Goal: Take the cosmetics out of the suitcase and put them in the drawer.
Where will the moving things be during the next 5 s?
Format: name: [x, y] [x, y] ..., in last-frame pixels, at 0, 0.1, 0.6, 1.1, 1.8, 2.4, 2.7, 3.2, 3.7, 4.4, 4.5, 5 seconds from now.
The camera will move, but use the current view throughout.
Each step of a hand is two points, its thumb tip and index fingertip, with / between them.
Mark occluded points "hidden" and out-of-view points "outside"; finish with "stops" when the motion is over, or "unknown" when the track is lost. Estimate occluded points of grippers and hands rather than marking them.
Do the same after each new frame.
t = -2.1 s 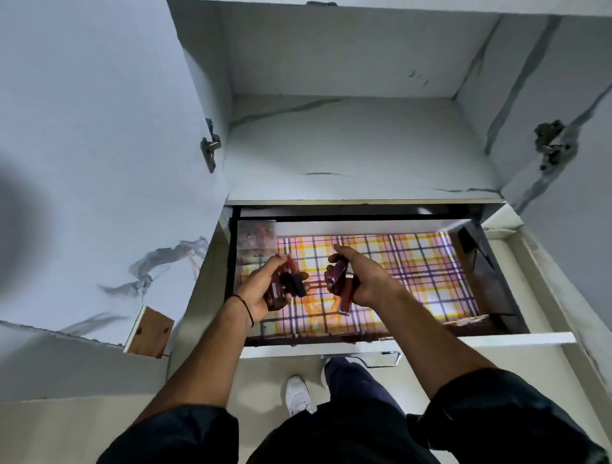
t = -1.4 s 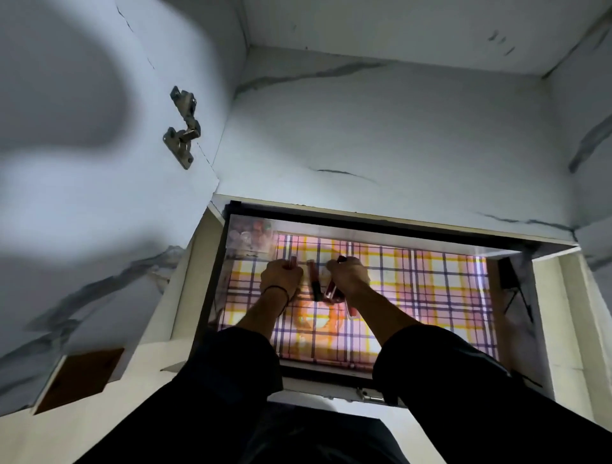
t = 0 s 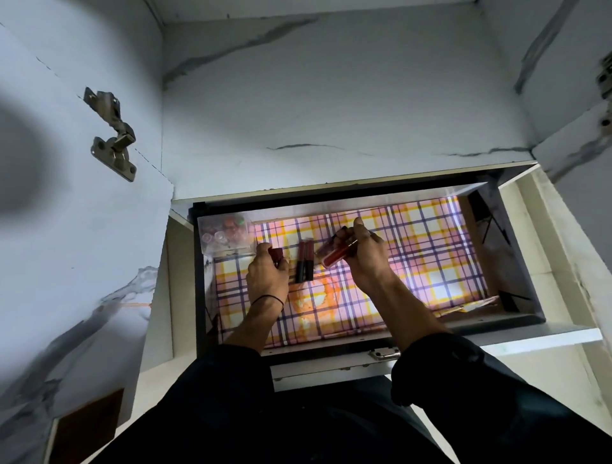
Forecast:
maroon rectangular lipstick: [276, 255] [273, 255] [276, 258] [278, 257] [276, 258] [273, 252] [272, 251] [281, 233] [259, 235] stops
red lip gloss with black cap: [300, 262] [300, 262] [300, 262] [300, 262] [300, 262] [300, 262] [300, 262] [300, 262] [300, 262] [300, 262] [300, 262] [285, 237]
red lip gloss with black cap: [309, 260] [309, 260] [309, 260] [309, 260] [309, 260] [309, 260] [309, 260] [309, 260] [309, 260] [313, 250] [312, 249] [292, 233]
red lip gloss with silver cap: [338, 253] [333, 252] [349, 235] [345, 243] stops
left hand: [283, 257]/[269, 245] [280, 257]/[266, 247] [289, 264]/[274, 246] [291, 265]/[272, 251] [283, 264]/[271, 258] [275, 281]/[272, 269] [271, 277]/[266, 267] [274, 276]/[272, 266] [273, 278]/[276, 270] [298, 273]/[294, 275] [298, 270]/[293, 274] [288, 261]/[285, 256]
right hand: [356, 224]/[345, 231] [357, 220]/[340, 230] [349, 248]/[353, 241] [350, 259]/[366, 255] [353, 244]/[363, 246] [276, 248]/[280, 234] [281, 251]/[267, 231] [271, 240]/[287, 244] [276, 236]/[266, 233] [321, 261]/[319, 269] [311, 261]/[313, 264] [299, 242]/[296, 238]

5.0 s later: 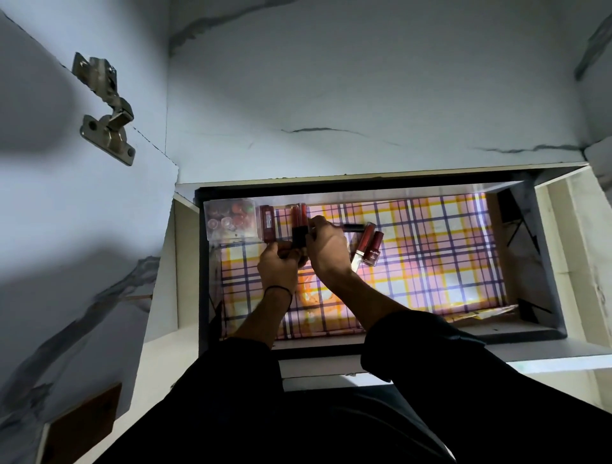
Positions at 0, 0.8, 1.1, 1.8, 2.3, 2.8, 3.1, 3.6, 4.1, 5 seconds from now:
red lip gloss with black cap: [295, 227] [322, 225] [325, 224] stops
red lip gloss with black cap: [303, 226] [331, 225] stops
mauve lip gloss with black cap: [346, 228] [356, 228] [360, 222] [344, 223] stops
red lip gloss with silver cap: [362, 246] hidden hidden hidden [372, 245] [364, 221] [357, 219] [334, 219] [313, 229] [320, 224]
left hand: [297, 252]/[294, 247] [326, 245]/[318, 236] [325, 244]/[317, 237] [324, 249]/[319, 235] [331, 251]/[320, 227] [331, 251]/[320, 226] [329, 251]/[322, 226] [308, 237]/[306, 230] [312, 244]/[301, 223] [321, 243]/[310, 210]
right hand: [309, 233]/[307, 228] [355, 233]/[354, 221] [364, 224]/[370, 221] [371, 224]/[370, 219] [374, 228]/[385, 219] [360, 220]/[370, 220] [353, 241]/[362, 226] [334, 238]/[339, 231] [339, 239]/[341, 238] [342, 239]/[348, 225]

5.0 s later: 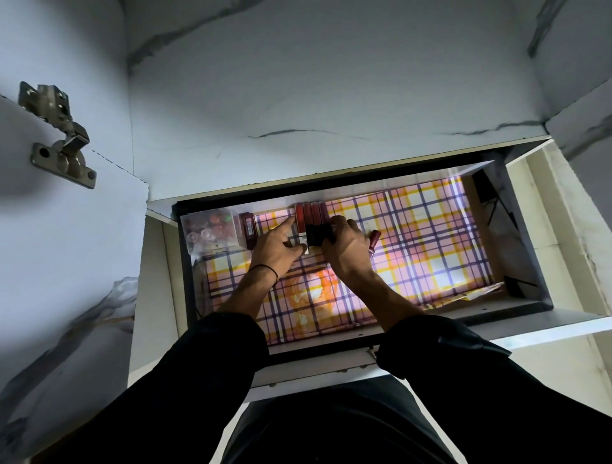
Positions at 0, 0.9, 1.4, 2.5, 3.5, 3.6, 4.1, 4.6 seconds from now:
dark red nail polish: [373, 241] [383, 208] [383, 203] hidden hidden hidden hidden hidden
left hand: [304, 244]/[290, 213] [305, 249]/[289, 223] [307, 246]/[290, 224] outside outside outside outside outside
right hand: [324, 237]/[329, 223] [376, 215]/[387, 216] [375, 212]/[387, 209] outside outside outside outside outside

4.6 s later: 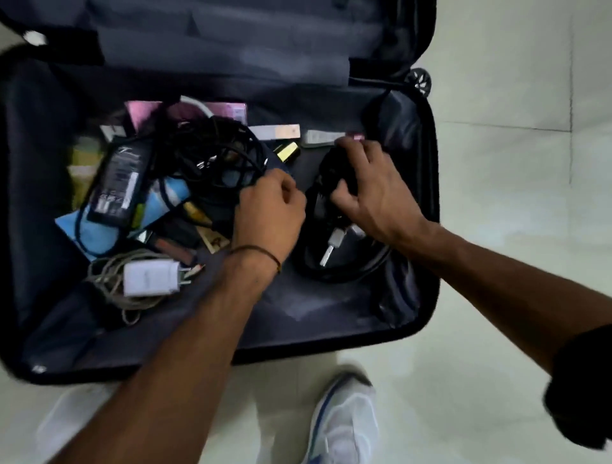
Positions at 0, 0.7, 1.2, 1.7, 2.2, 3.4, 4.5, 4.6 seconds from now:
black headphones: [342, 218] [290, 217] [175, 225] [187, 234] [218, 251] [190, 248] stops
dark grey nail polish with copper cap: hidden hidden hidden [329, 212] hidden [305, 194] hidden hidden
clear nail polish with black cap: [357, 231] [357, 231] [357, 231] [357, 231] [357, 231] [356, 227] [392, 243] [393, 243]
left hand: [295, 190]/[296, 189] [311, 224]/[291, 179] [130, 199]/[122, 146] [137, 202]/[130, 156] [192, 190]/[181, 151] [318, 193]/[311, 183] [291, 181]/[287, 164] [294, 186]/[286, 166]
right hand: [335, 185]/[340, 147] [300, 157]/[311, 139] [195, 190]/[222, 147] [232, 236]/[250, 187] [292, 182]/[304, 183] [348, 231]/[338, 215] [363, 208]/[363, 210] [363, 206]/[364, 209]

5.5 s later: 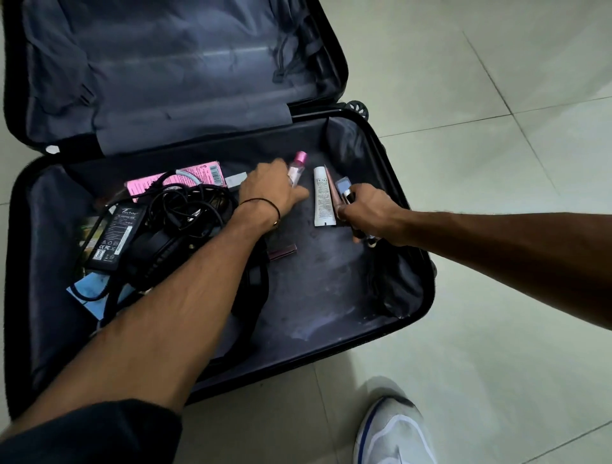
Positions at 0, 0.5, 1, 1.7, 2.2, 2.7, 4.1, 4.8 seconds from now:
blue nail polish with copper cap: [344, 188] [332, 180] [328, 193] [337, 200] [331, 192] [324, 180] hidden hidden
clear bottle with pink cap: [296, 169] [276, 189] [298, 178] [300, 184] [290, 177] [257, 171] hidden hidden
white cosmetic tube: [323, 197] [323, 197] [314, 210] [308, 195] [301, 185] [272, 167] hidden hidden
pale pink cosmetic tube: [334, 191] [334, 191] [334, 191] [318, 211] [314, 201] [293, 181] hidden hidden
grey nail polish with silver cap: hidden hidden hidden hidden [343, 208] [331, 195] hidden hidden
clear nail polish with black cap: [368, 237] hidden hidden [360, 233] [358, 222] [344, 205] hidden hidden
left hand: [300, 190]/[283, 178] [291, 205]/[288, 202] [307, 197]/[308, 198] [327, 205]/[313, 205] [309, 200]/[303, 197] [287, 194]/[279, 190] unknown
right hand: [340, 208]/[343, 210] [330, 194]/[342, 183] [328, 215]/[331, 196] [326, 219]/[324, 198] [328, 205]/[327, 181] [321, 192]/[322, 167] unknown

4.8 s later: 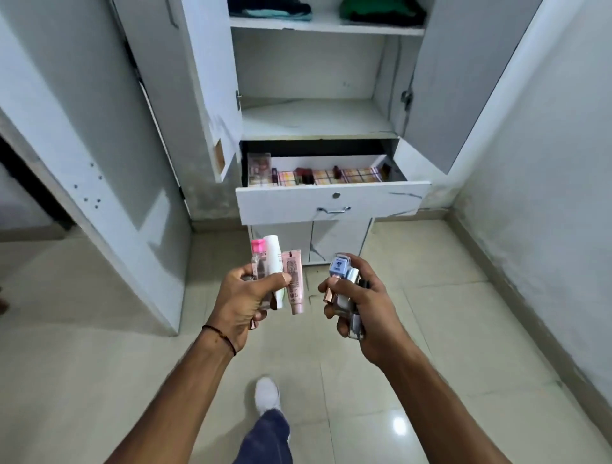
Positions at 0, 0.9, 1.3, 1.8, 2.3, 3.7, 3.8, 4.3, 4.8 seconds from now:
dark grey nail polish with copper cap: hidden hidden hidden hidden [286, 193] [299, 171] [308, 169] [324, 175] [329, 175]
blue nail polish with copper cap: [337, 274] [336, 162] [329, 180] [319, 191] [322, 189] [340, 173] stops
clear bottle with pink cap: [259, 262] [302, 159] [301, 173] [298, 190] stops
white cosmetic tube: [274, 265] [311, 151] [309, 163] [306, 182] [310, 183] [310, 183] [310, 183] [310, 183] hidden
pale pink cosmetic tube: [294, 280] [316, 169] [313, 183] [311, 198] [314, 203] [314, 203] [314, 203] [314, 203] hidden
clear nail polish with black cap: [356, 323] [342, 175] [338, 188] hidden hidden hidden hidden hidden hidden
left hand: [291, 278]/[277, 274] [316, 162]/[311, 164] [312, 176]/[310, 174] [305, 185]/[304, 190] [289, 185]/[290, 186] [296, 168]/[296, 171] [304, 167]/[304, 169] [323, 175]/[322, 176] [324, 178]/[327, 173]
right hand: [329, 284]/[332, 258] [332, 161]/[335, 157] [329, 179]/[327, 174] [316, 189]/[316, 184] [320, 183]/[321, 182] [337, 169]/[340, 174] [343, 167]/[346, 176] [349, 167]/[351, 173] [347, 170]/[346, 172]

